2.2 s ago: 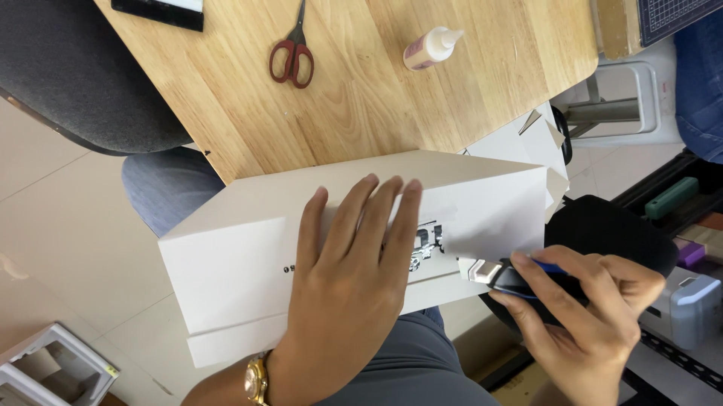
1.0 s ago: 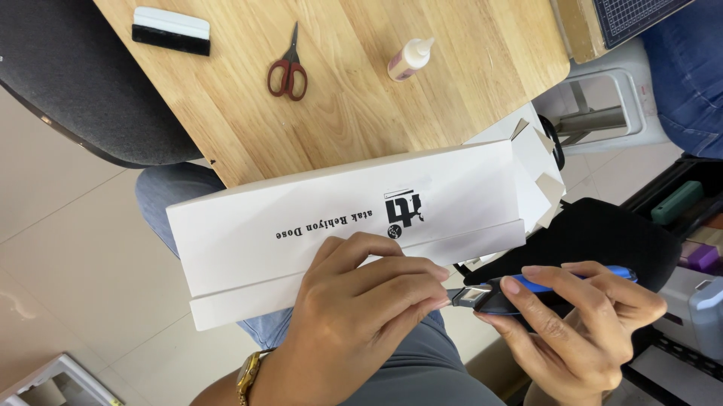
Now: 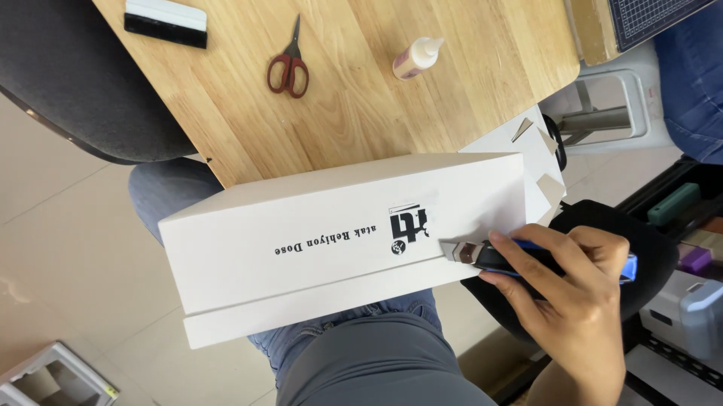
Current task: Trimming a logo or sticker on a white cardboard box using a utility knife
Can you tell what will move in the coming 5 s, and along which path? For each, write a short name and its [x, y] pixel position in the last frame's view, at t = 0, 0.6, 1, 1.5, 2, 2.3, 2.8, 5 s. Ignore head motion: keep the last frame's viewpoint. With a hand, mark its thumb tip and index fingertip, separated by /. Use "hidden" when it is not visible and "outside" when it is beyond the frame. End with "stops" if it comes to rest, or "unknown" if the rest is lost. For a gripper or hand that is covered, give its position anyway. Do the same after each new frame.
blue and black utility knife: [535, 259] [516, 248] [514, 246] [515, 247] [511, 242] [511, 241] [515, 238] [545, 259]
left hand: [235, 280]/[211, 253] [434, 277]/[382, 190] [432, 269]/[376, 184] [431, 269]/[375, 184] [431, 269]/[376, 183] [432, 269]/[376, 184] [434, 268]/[378, 185] outside
right hand: [486, 270]/[498, 235] [474, 265]/[479, 228] [472, 263]/[479, 227] [472, 262]/[478, 228] [471, 261]/[475, 225] [469, 260]/[474, 225] [471, 252]/[480, 220] [510, 264]/[529, 234]

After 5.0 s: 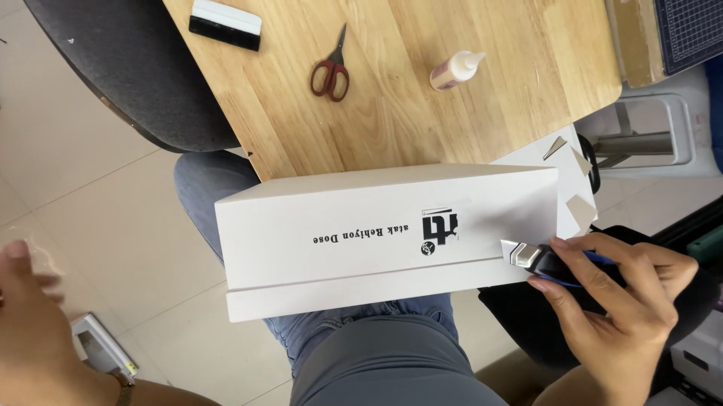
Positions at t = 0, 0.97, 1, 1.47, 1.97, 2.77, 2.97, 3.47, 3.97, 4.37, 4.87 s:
white cardboard box with black logo: [386, 235] [386, 235] [386, 235] [386, 235] [379, 230] [380, 231] [380, 232] [381, 232] [399, 243] stops
blue and black utility knife: [571, 268] [556, 258] [556, 259] [553, 258] [549, 258] [548, 260] [549, 259] [549, 258] [558, 303] [566, 348] [566, 349]
right hand: [533, 271]/[556, 243] [506, 267]/[514, 234] [506, 267]/[514, 235] [502, 265]/[513, 234] [500, 264]/[512, 234] [500, 264]/[511, 235] [500, 266]/[512, 236] [498, 261]/[511, 233] [508, 318]/[528, 289] [509, 367]/[531, 333] [504, 367]/[528, 338]

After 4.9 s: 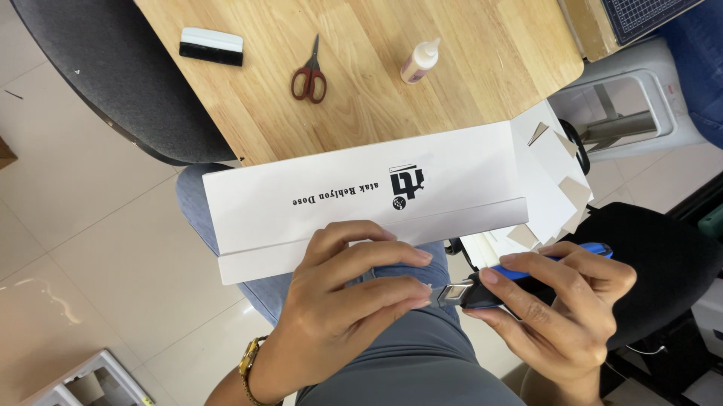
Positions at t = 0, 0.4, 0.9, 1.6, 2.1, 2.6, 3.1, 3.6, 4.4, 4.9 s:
white cardboard box with black logo: [365, 202] [365, 202] [365, 202] [365, 202] [365, 202] [365, 202] [365, 202] [365, 202] [330, 192] [320, 184]
blue and black utility knife: [520, 279] [517, 278] [519, 278] [516, 278] [524, 270] [523, 252] [522, 238] [504, 228] [485, 191] [484, 193]
left hand: [424, 294]/[423, 288] [420, 287]/[412, 289] [416, 288]/[410, 286] [404, 284]/[401, 294] [93, 313]/outside [6, 355]/[29, 337] outside [59, 263]/outside [411, 203]/[362, 143] [395, 193]/[363, 145]
right hand: [468, 305]/[486, 274] [468, 302]/[485, 273] [463, 302]/[477, 277] [459, 300]/[474, 275] [480, 285]/[495, 265] unknown

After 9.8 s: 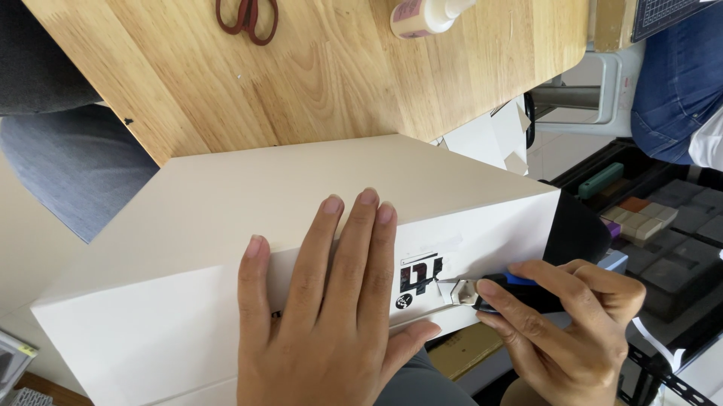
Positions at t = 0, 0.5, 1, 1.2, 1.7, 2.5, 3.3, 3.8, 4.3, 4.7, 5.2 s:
white cardboard box with black logo: [316, 275] [337, 279] [356, 282] [358, 282] stops
blue and black utility knife: [525, 293] [526, 294] [532, 297] [534, 298] [549, 301] [544, 301] stops
left hand: [447, 319]/[384, 204] [460, 325]/[386, 212] [473, 330]/[391, 214] [474, 329]/[391, 216] [476, 330]/[391, 216] [479, 331]/[393, 214] [481, 331]/[393, 213] [482, 330]/[394, 213] [481, 332]/[395, 215] stops

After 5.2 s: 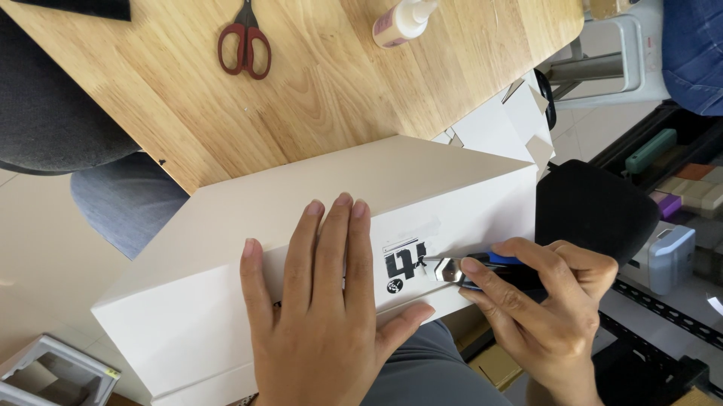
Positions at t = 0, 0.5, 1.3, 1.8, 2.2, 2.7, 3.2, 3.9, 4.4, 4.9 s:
white cardboard box with black logo: [329, 268] [329, 269] [318, 273] [316, 271] [318, 275] [347, 280] [363, 272] [366, 267] stops
blue and black utility knife: [515, 271] [515, 271] [508, 271] [507, 265] [531, 267] [580, 260] [584, 256] stops
left hand: [439, 300]/[359, 207] [440, 302]/[358, 206] [431, 304]/[354, 209] [427, 303]/[352, 207] [428, 304]/[363, 216] [419, 255]/[401, 274] [416, 258]/[408, 280] [405, 264]/[405, 275] [418, 259]/[402, 269] [397, 262]/[404, 271]
right hand: [467, 286]/[469, 260] [468, 289]/[468, 261] [466, 290]/[461, 261] [464, 285]/[462, 257] [487, 285]/[491, 255] [534, 273]/[546, 250] [539, 268]/[548, 246] [540, 265]/[548, 243] stops

